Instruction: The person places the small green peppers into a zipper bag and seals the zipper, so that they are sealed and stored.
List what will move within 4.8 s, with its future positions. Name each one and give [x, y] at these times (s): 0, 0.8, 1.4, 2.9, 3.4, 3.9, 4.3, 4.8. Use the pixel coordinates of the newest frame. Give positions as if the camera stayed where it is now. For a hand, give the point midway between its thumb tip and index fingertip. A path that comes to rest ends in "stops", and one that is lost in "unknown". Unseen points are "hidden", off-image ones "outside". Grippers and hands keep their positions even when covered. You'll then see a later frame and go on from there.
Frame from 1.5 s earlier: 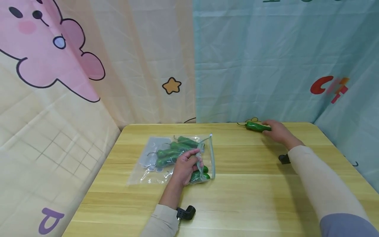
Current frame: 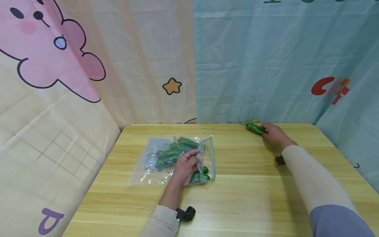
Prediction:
small green pepper: [256, 129] [255, 132] [255, 133] [240, 145] [239, 149] [237, 158] [234, 167] [230, 172]
right hand: [262, 131] [263, 134] [261, 136] [248, 150] [248, 154] [246, 162] [242, 169] [239, 173]

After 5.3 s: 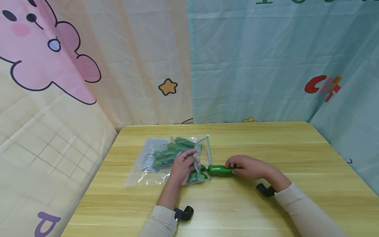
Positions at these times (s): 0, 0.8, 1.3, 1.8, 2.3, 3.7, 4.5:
small green pepper: [221, 171] [212, 169] [208, 169] [204, 168] [202, 168] stops
right hand: [229, 172] [218, 170] [215, 170] [208, 169] [206, 168] [213, 163] [211, 166]

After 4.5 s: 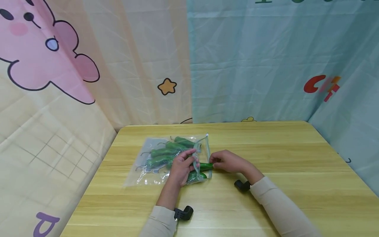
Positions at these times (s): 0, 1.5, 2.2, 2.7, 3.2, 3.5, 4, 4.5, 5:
small green pepper: [200, 167] [193, 166] stops
left hand: [195, 154] [195, 154] [195, 154] [195, 155] [195, 155] [195, 155] [195, 155] [200, 160] [207, 172]
right hand: [211, 166] [202, 168] [207, 156] [210, 140] [209, 137] [207, 135] [205, 138] stops

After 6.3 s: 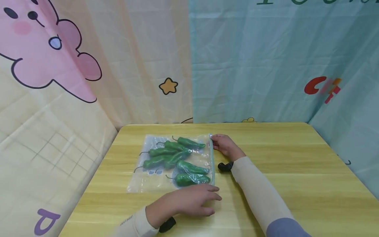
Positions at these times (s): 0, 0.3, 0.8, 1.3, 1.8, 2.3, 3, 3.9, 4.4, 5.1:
left hand: [217, 205] [208, 169] [205, 134] [207, 136] [207, 136] [207, 135] stops

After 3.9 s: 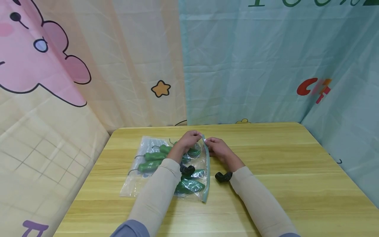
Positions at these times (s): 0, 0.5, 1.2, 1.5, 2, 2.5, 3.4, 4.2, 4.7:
right hand: [203, 143] [203, 145] [204, 148] [204, 149] [203, 150] [204, 151] [202, 150] [203, 152] [203, 154]

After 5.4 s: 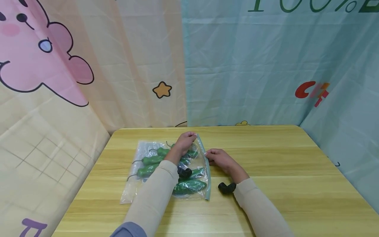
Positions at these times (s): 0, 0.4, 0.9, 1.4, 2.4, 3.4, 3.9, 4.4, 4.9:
right hand: [204, 156] [204, 157] [204, 158] [204, 160] [205, 162] [205, 164] [205, 165] stops

